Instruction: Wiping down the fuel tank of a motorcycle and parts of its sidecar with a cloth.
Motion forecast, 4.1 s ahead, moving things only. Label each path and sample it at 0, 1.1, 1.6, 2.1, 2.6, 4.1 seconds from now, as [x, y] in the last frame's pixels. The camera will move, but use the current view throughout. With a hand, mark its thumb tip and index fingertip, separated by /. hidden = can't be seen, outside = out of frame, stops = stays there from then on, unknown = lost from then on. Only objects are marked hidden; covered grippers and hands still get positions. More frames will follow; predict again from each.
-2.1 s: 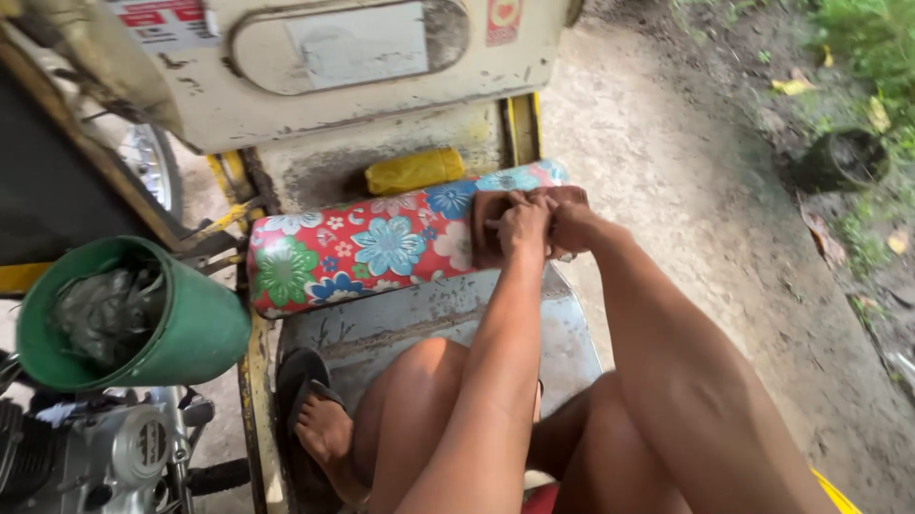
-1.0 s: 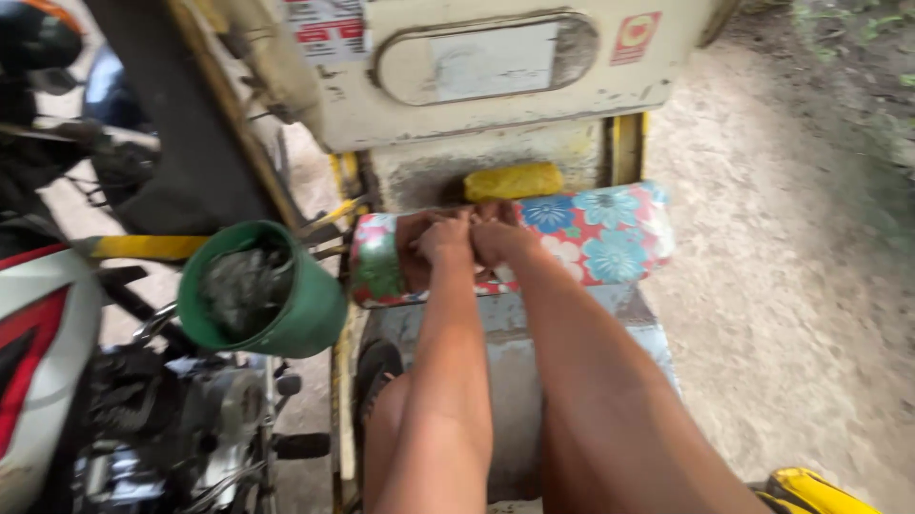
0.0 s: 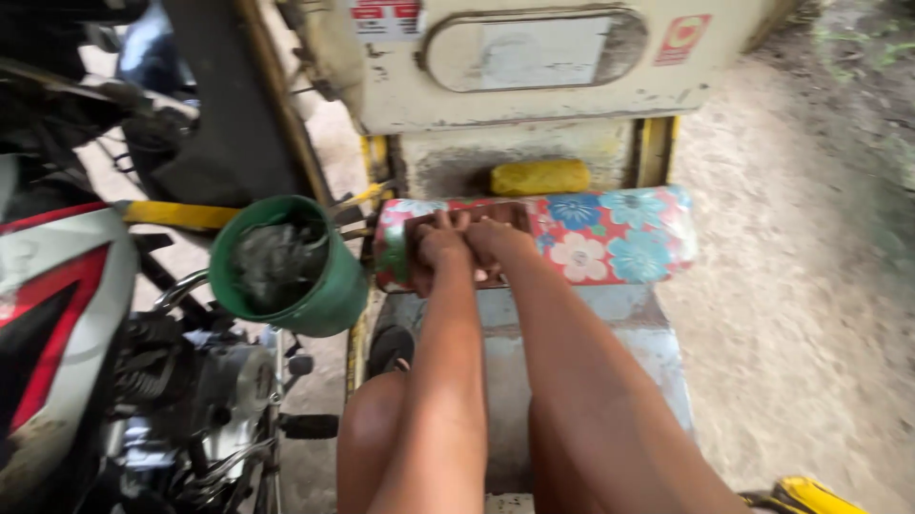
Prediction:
brown cloth: [467, 241] [660, 236] [480, 235] [533, 236] [636, 225] [605, 234]
left hand: [482, 279]/[466, 213] [661, 274]/[662, 203] [482, 258]/[478, 208] [540, 216]/[541, 206] [620, 235]/[629, 200] [604, 231]/[600, 204]
right hand: [484, 265]/[472, 249] [623, 244]/[612, 229] [480, 237]/[472, 224] [546, 237]/[545, 212] [631, 251]/[632, 210] [613, 260]/[600, 225]

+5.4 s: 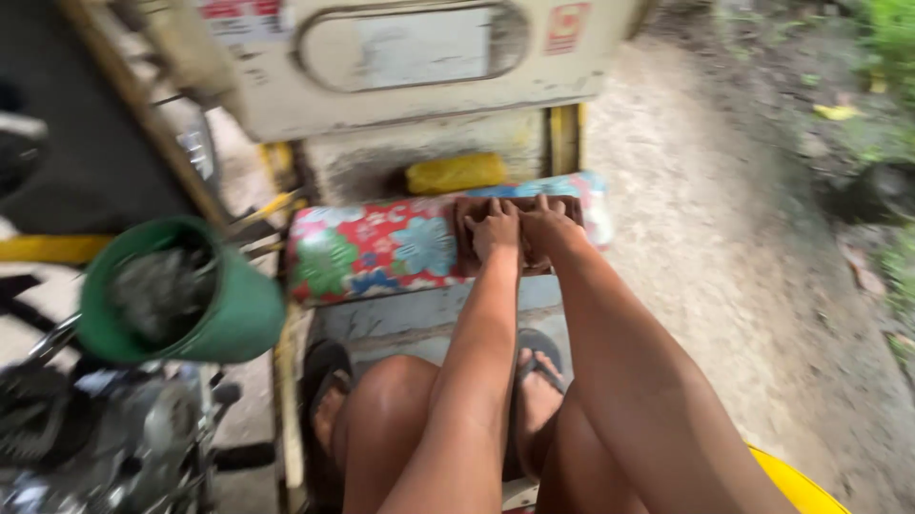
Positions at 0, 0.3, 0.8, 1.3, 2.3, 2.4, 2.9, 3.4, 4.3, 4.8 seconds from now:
brown cloth: [518, 233] [378, 255] [443, 240] [540, 227] [536, 232] [551, 234] [403, 254] [427, 251] [367, 251] [495, 233]
left hand: [508, 215]/[506, 198] [374, 267]/[361, 222] [438, 228]/[433, 212] [533, 227]/[529, 201] [534, 224]/[537, 202] [549, 234]/[556, 208] [403, 260]/[396, 226] [435, 260]/[423, 219] [374, 256]/[357, 218] [497, 232]/[494, 201]
right hand: [516, 237]/[506, 204] [379, 264]/[363, 227] [457, 271]/[438, 219] [539, 256]/[525, 215] [551, 279]/[527, 218] [561, 274]/[542, 216] [405, 274]/[386, 230] [453, 283]/[437, 231] [371, 255]/[359, 231] [509, 265]/[495, 217]

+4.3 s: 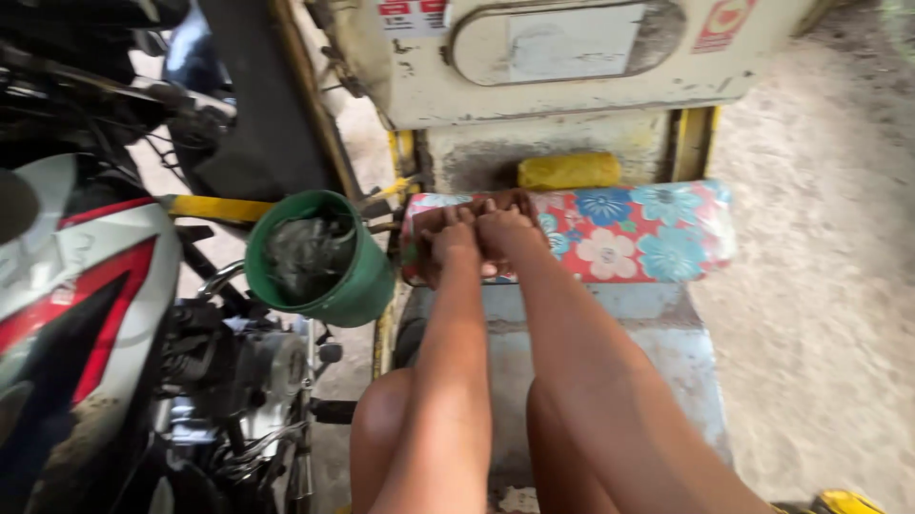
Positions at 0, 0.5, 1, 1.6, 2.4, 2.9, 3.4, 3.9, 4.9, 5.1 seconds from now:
brown cloth: [473, 233] [601, 230] [613, 235] [488, 236] [576, 238] [492, 238] [709, 231] [618, 210] outside outside
left hand: [479, 239]/[467, 201] [602, 229]/[602, 199] [616, 265]/[609, 203] [499, 264]/[486, 201] [567, 256]/[575, 203] [493, 240]/[484, 203] [699, 225]/[692, 206] [618, 221]/[602, 189] outside outside
right hand: [479, 237]/[469, 213] [613, 263]/[603, 214] [614, 250]/[608, 207] [488, 263]/[473, 209] [589, 273]/[574, 223] [512, 256]/[501, 223] [718, 239]/[710, 209] [630, 210]/[616, 170] outside outside

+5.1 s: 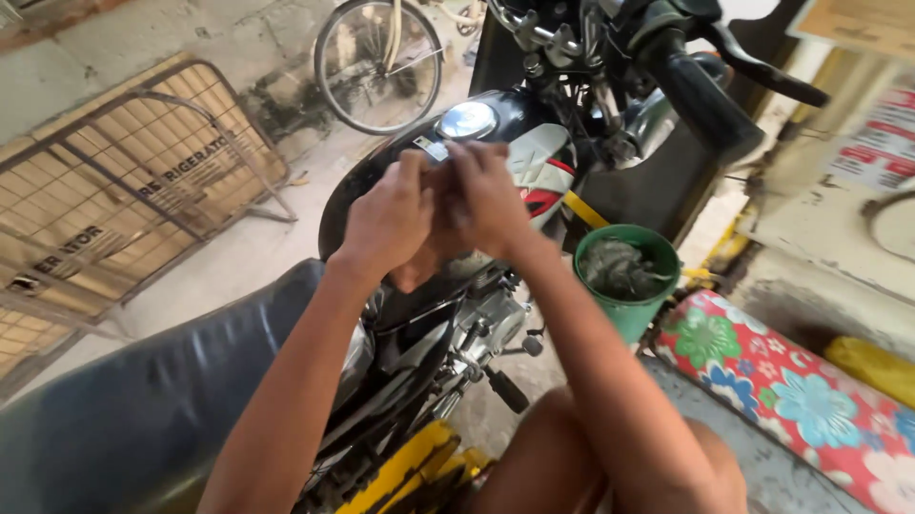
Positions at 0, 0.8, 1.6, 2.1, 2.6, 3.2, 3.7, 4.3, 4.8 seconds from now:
brown cloth: [446, 211] [510, 167] [452, 193] [528, 161] [416, 221] [524, 149] [429, 212] [508, 169] [487, 194]
left hand: [431, 193]/[420, 173] [506, 188]/[503, 148] [463, 225]/[453, 178] [536, 186]/[537, 140] [415, 258]/[400, 210] [535, 180]/[536, 136] [428, 250]/[414, 200] [514, 201]/[515, 154] [485, 215]/[492, 172]
right hand: [451, 204]/[447, 143] [512, 160]/[503, 134] [465, 197]/[466, 166] [550, 158]/[549, 134] [415, 230]/[411, 195] [547, 152]/[546, 130] [433, 220]/[432, 185] [524, 176]/[525, 146] [502, 200]/[508, 166]

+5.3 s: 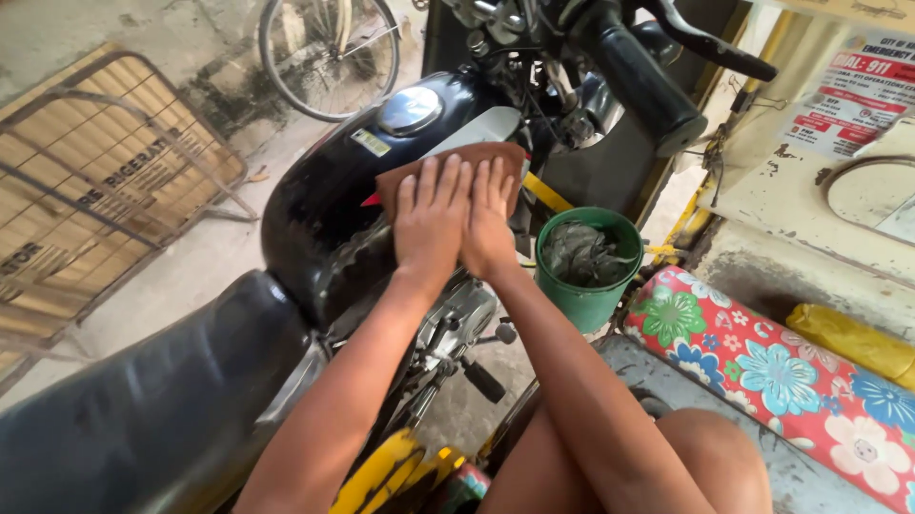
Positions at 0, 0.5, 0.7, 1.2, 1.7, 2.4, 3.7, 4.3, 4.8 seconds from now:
brown cloth: [450, 188] [495, 151] [452, 161] [396, 189] [489, 140] [388, 194] [406, 189] [492, 152] [399, 206]
left hand: [462, 203]/[462, 162] [509, 166]/[514, 126] [444, 197]/[442, 140] [395, 220]/[381, 166] [506, 165]/[508, 119] [391, 233]/[376, 178] [413, 213]/[395, 169] [512, 168]/[509, 133] [406, 234]/[393, 188]
right hand: [456, 207]/[479, 162] [494, 161]/[516, 121] [451, 170]/[456, 132] [399, 193]/[403, 154] [516, 139]/[515, 113] [393, 208]/[392, 167] [413, 201]/[409, 161] [515, 158]/[518, 128] [411, 219]/[407, 180]

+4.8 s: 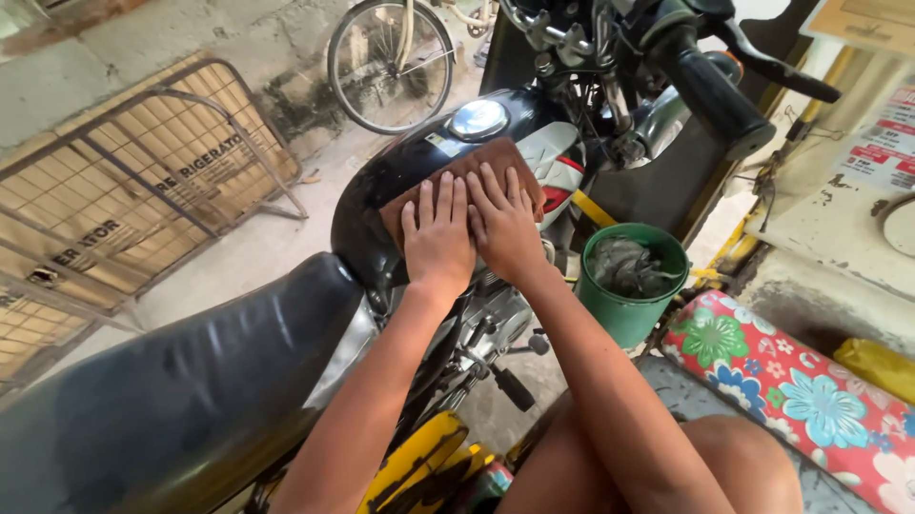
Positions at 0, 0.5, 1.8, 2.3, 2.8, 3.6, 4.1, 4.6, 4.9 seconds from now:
brown cloth: [462, 197] [551, 160] [553, 171] [487, 200] [542, 163] [478, 197] [548, 161] [516, 185] [479, 202]
left hand: [466, 224]/[459, 180] [576, 170]/[573, 138] [574, 186]/[581, 149] [488, 232]/[493, 185] [552, 186]/[557, 148] [472, 241]/[476, 189] [559, 187]/[568, 148] [516, 220]/[524, 174] [481, 242]/[481, 192]
right hand: [472, 210]/[471, 174] [574, 166]/[580, 140] [562, 178]/[589, 145] [497, 218]/[504, 177] [557, 177]/[568, 147] [489, 221]/[493, 177] [557, 174]/[575, 144] [527, 204]/[540, 168] [491, 223]/[493, 182]

